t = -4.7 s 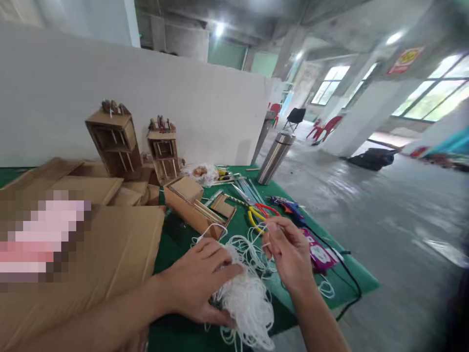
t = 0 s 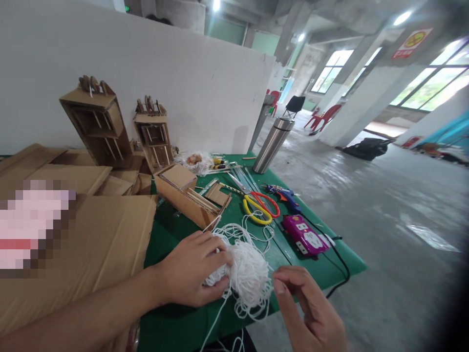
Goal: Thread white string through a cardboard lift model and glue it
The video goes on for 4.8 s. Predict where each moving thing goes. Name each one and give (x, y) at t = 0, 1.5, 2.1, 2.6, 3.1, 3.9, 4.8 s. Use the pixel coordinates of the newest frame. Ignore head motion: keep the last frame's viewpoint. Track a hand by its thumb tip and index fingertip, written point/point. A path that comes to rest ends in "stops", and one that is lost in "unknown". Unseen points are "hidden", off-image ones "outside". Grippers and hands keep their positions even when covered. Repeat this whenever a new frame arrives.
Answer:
right hand: (279, 283)/(274, 284) (273, 281)/(269, 288) (259, 274)/(261, 282) (274, 273)/(270, 286) (288, 275)/(281, 283) (268, 311)/(259, 309) unknown

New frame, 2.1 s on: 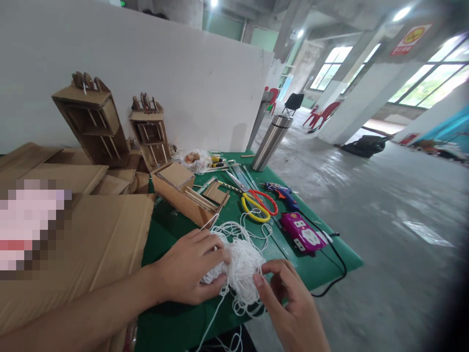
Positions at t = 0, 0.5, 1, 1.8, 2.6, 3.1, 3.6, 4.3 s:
left hand: (223, 275)/(227, 266) (223, 273)/(227, 266) (224, 274)/(227, 266) (223, 272)/(227, 265) (223, 273)/(227, 266) (223, 273)/(229, 266) (219, 277)/(230, 266) (228, 267)/(218, 270)
right hand: (256, 272)/(259, 279) (272, 270)/(267, 283) (285, 273)/(278, 280) (265, 307)/(257, 306) unknown

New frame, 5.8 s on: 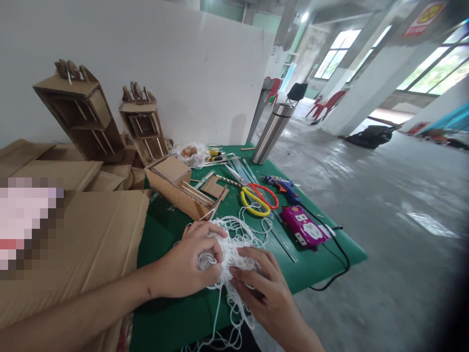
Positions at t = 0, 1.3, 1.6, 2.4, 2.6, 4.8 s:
tangled bundle of white string: (229, 260) (231, 259) (231, 262) (230, 260) (230, 261) (237, 269)
left hand: (215, 266)/(216, 266) (227, 262)/(222, 268) (225, 261)/(224, 267) (211, 244)/(225, 264) (211, 244)/(224, 263) (218, 279)/(222, 269)
right hand: (239, 274)/(232, 275) (240, 280)/(232, 274) (231, 288)/(222, 286) (229, 280)/(221, 279) (228, 282)/(219, 285) unknown

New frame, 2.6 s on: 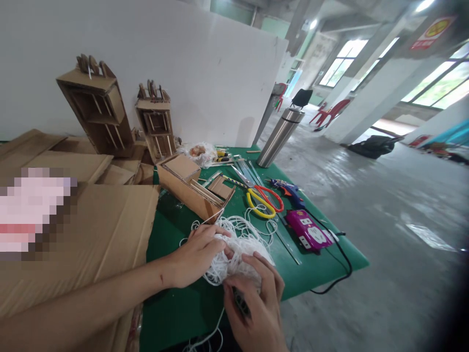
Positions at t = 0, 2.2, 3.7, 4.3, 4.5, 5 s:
tangled bundle of white string: (238, 258) (245, 266) (246, 268) (247, 267) (237, 260) (236, 260)
left hand: (221, 241)/(233, 260) (226, 275)/(230, 266) (228, 269)/(228, 266) (231, 275)/(227, 270) (231, 271)/(232, 264) (233, 256)/(226, 255)

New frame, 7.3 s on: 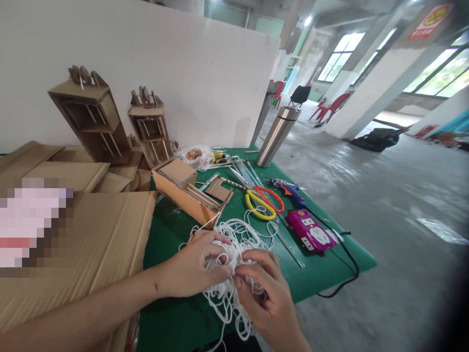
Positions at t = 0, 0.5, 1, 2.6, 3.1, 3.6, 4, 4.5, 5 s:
tangled bundle of white string: (233, 267) (233, 266) (235, 270) (246, 277) (245, 278) (240, 275) (234, 274) stops
left hand: (234, 271)/(227, 276) (232, 275)/(227, 275) (235, 265)/(226, 267) (232, 270)/(224, 275) (224, 270)/(221, 273) (221, 265)/(228, 264) (224, 263)/(228, 271) (219, 269)/(220, 275) (224, 266)/(223, 276)

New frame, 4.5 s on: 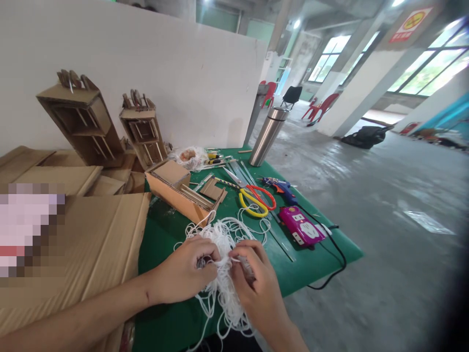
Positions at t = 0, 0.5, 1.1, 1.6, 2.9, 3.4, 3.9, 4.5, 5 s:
tangled bundle of white string: (227, 270) (228, 270) (228, 270) (227, 270) (226, 269) (226, 270) (225, 271) (228, 277) (233, 285)
left hand: (212, 266)/(213, 272) (216, 263)/(216, 273) (224, 265)/(209, 278) (213, 264)/(210, 277) (202, 258)/(208, 270) (202, 255)/(209, 268) (203, 255)/(209, 268) (206, 262)/(207, 272) (213, 261)/(219, 262)
right hand: (238, 259)/(229, 261) (233, 266)/(222, 263) (234, 261)/(224, 261) (237, 267)/(227, 266) (231, 263)/(227, 269) (234, 269)/(225, 272) (232, 266)/(229, 281) (238, 259)/(236, 267) (239, 269)/(232, 263)

